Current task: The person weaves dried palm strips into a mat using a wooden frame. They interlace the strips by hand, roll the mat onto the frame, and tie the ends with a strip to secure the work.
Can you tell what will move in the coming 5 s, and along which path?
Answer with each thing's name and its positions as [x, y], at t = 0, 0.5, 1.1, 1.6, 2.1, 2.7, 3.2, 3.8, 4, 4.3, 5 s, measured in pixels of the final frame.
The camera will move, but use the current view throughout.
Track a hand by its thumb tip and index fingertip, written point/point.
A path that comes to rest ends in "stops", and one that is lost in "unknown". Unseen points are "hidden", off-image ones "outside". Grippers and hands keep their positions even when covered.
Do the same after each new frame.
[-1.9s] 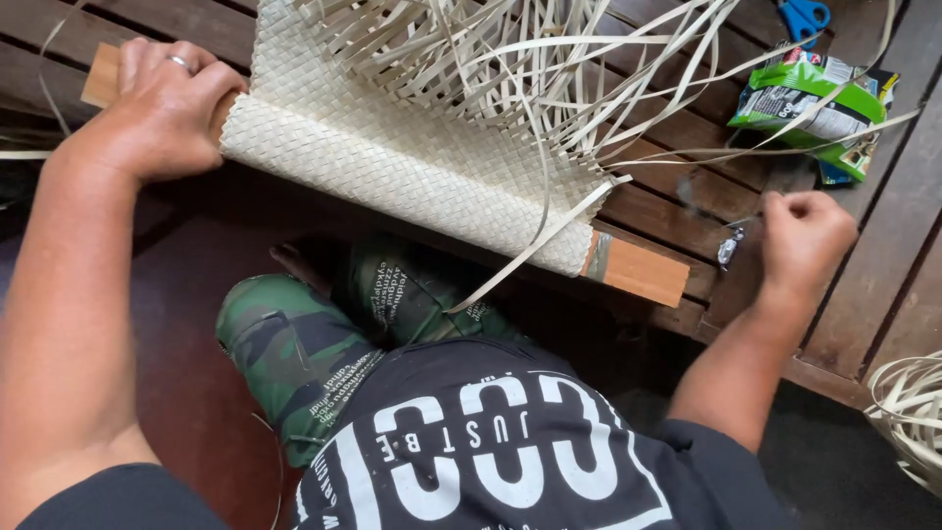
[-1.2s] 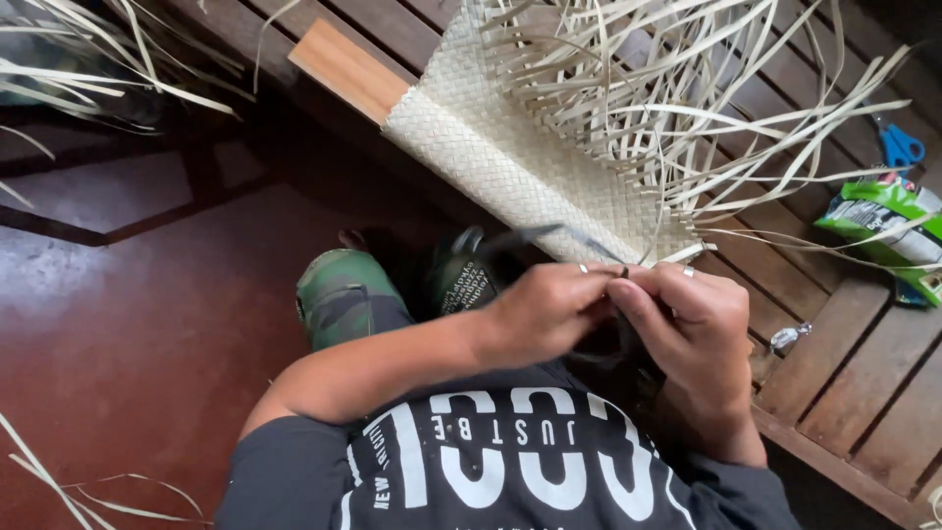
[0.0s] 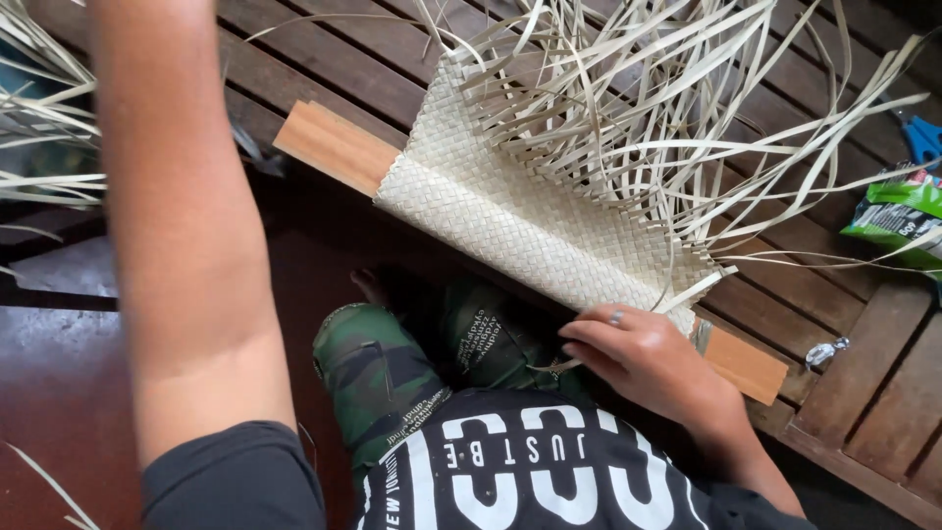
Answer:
woven palm mat: [545, 206] [564, 219] [583, 224] [595, 217] [582, 222] [597, 226] [598, 236] [586, 223] [573, 207] [576, 203] [612, 228]
flat wooden slat: [530, 253] [546, 266] [553, 257] [596, 271] [557, 260] [579, 267] [575, 274] [572, 247] [576, 237] [569, 223] [597, 250]
flat wooden slat: hidden hidden [526, 237] [537, 241] [548, 245] [566, 246] [568, 250] [526, 253] [531, 238] [535, 223] [556, 246]
grey-green tying strip: [701, 337] [701, 337] [701, 337] [701, 337] [701, 337] [701, 337] [701, 337] [701, 337] [701, 337] [717, 335] [732, 350]
right hand: [566, 350]/[564, 335] [748, 334]/[750, 335] [695, 382]/[724, 327] [737, 278]/[744, 262] [702, 392]/[727, 334] [716, 367]/[736, 342] [710, 390]/[727, 326] [731, 404]/[728, 356] [738, 379]/[760, 340] [715, 354]/[728, 346] [809, 299]/[800, 309]

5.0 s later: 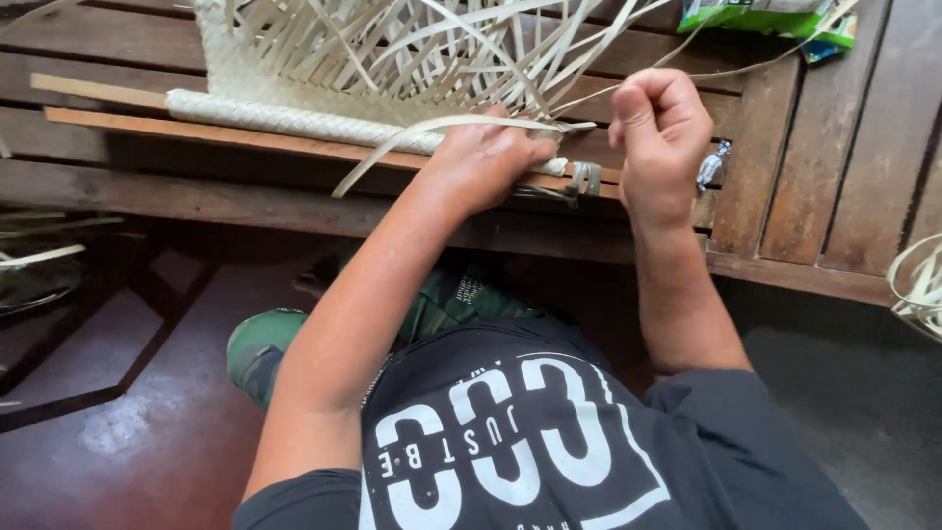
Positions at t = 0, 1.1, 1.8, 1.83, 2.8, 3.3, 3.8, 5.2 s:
grey-green tying strip: [580, 183] [580, 176] [573, 200] [574, 202] [584, 189] [577, 205] [579, 214] [587, 189]
left hand: [547, 147]/[526, 151] [516, 157]/[529, 160] [522, 166]/[534, 162] [518, 166]/[534, 160] [518, 103]/[511, 129] [542, 154]/[532, 134] [528, 169]/[539, 160] [497, 167]/[527, 157]
right hand: [617, 97]/[617, 111] [602, 174]/[591, 166] [593, 190]/[578, 185] [589, 186]/[575, 187] [604, 171]/[605, 164] [600, 175]/[589, 186] [594, 176]/[598, 175] [557, 210]/[560, 204]

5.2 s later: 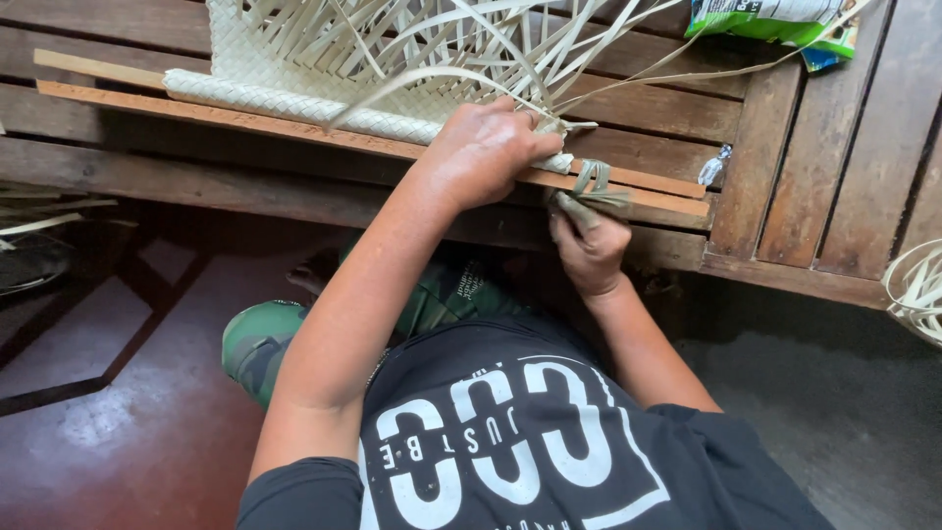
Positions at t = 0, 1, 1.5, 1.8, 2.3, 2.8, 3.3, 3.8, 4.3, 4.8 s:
woven palm mat: [368, 97] [374, 101] [377, 114] [380, 108] [375, 104] [384, 110] [404, 116] [399, 112] [393, 118] [395, 110]
flat wooden slat: [375, 122] [389, 142] [365, 148] [366, 146] [367, 146] [385, 148] [395, 160] stops
flat wooden slat: [375, 144] [389, 174] [372, 181] stops
grey-green tying strip: [589, 188] [661, 151] [677, 124] [689, 104] [715, 59] stops
left hand: [500, 162]/[531, 154] [486, 162]/[539, 155] [523, 163]/[535, 167] [523, 161]/[534, 165] [529, 157]/[537, 158] [561, 186]/[538, 161] [420, 184]/[436, 144] [317, 171]/[333, 118] [310, 142]/[320, 126] [340, 190]/[337, 122]
right hand: [559, 208]/[561, 203] [698, 124]/[713, 116] unknown

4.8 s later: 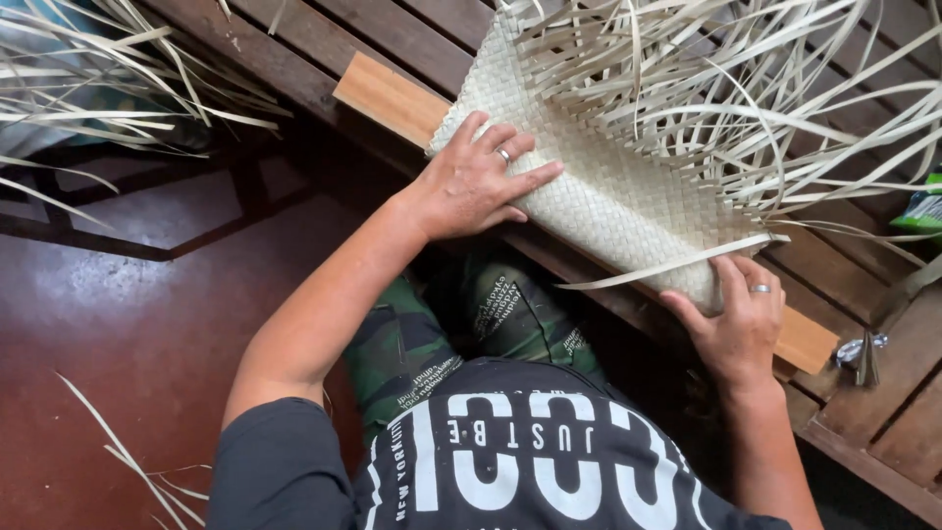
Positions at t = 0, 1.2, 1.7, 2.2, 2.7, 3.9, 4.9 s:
flat wooden slat: [586, 213] [571, 248] [571, 245] [571, 247] [552, 243] [549, 244] [560, 251]
left hand: [522, 218]/[559, 164] [445, 112]/[458, 91] [485, 94]/[465, 98] [534, 186]/[533, 178] [563, 253]/[586, 247] [555, 250]/[582, 246] [548, 245]/[579, 245]
right hand: [666, 294]/[718, 259] [689, 299]/[666, 284] [682, 296]/[669, 282] [675, 313]/[665, 288] [760, 296]/[755, 280] [704, 267]/[692, 270] [652, 323]/[678, 265]

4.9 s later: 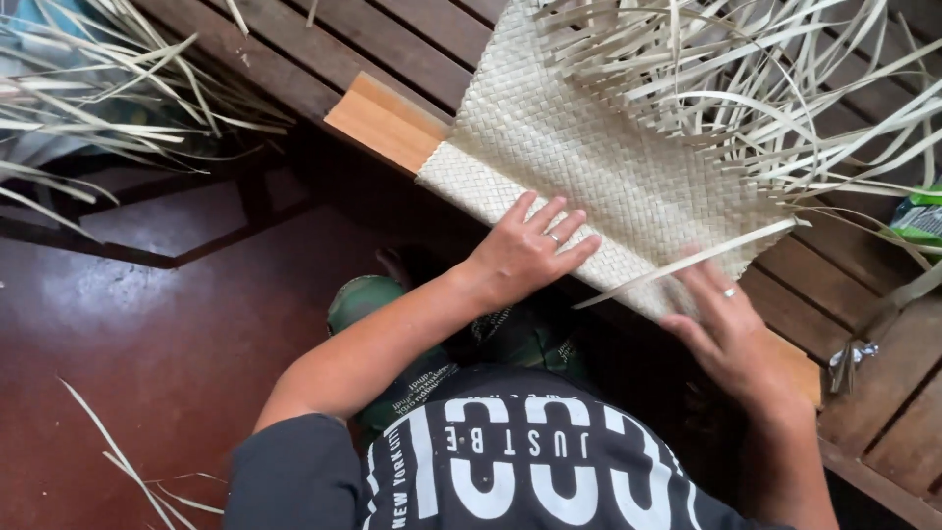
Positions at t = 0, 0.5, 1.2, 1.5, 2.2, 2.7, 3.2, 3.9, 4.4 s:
flat wooden slat: [574, 247] [582, 238] [568, 243] [570, 248] [566, 244] [533, 253] [532, 264] [509, 256] [509, 256]
flat wooden slat: [586, 228] [578, 252] [571, 255] [573, 259] [572, 256] [557, 263] hidden hidden hidden
left hand: [561, 241]/[594, 240] [568, 231]/[570, 226] [464, 139]/[482, 89] [483, 97]/[472, 105] [488, 97]/[491, 89] [471, 187]/[494, 166] [486, 186]/[485, 157] [494, 86]/[456, 47] [482, 87]/[458, 42]
right hand: [669, 319]/[694, 260] [662, 304]/[670, 268] [659, 292]/[660, 282] [658, 293]/[662, 282] [652, 296]/[661, 284] [656, 291]/[655, 281] [625, 310]/[641, 290] [714, 265]/[714, 267] [587, 22]/[595, 39]

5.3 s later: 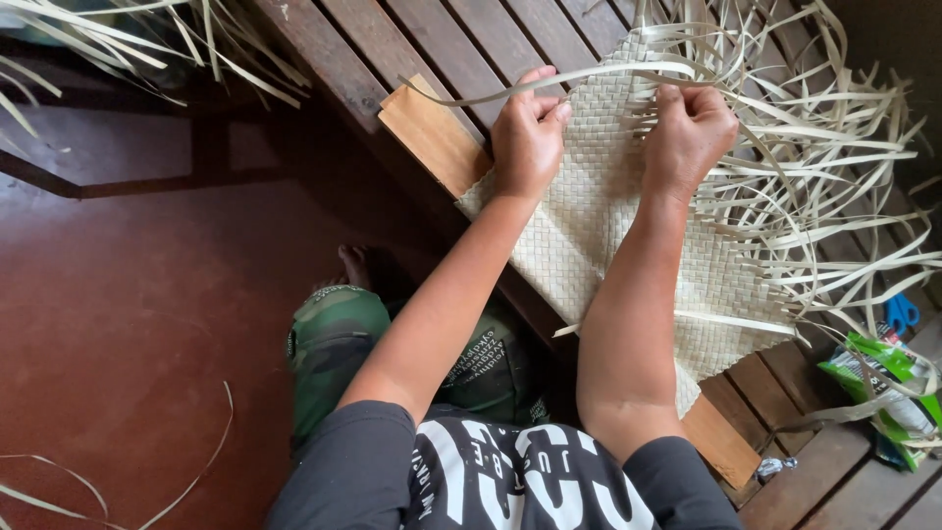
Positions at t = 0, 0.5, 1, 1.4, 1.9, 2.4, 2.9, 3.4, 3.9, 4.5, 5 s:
left hand: [569, 107]/[559, 85] [565, 104]/[553, 79] [570, 101]/[570, 88] [569, 103]/[571, 87] [573, 101]/[574, 93] [572, 100]/[574, 95] [581, 92]/[581, 85] [586, 90]/[584, 84] [588, 90]/[588, 80] [596, 91]/[599, 79] [594, 95]/[598, 80]
right hand: [665, 86]/[663, 105] [674, 88]/[669, 111] [689, 102]/[689, 119] [689, 95]/[669, 100] [675, 95]/[674, 104] [678, 94]/[677, 107] [693, 80]/[689, 109] [656, 76]/[648, 100] [668, 81]/[659, 97] [636, 77]/[646, 61] [659, 78]/[651, 82]

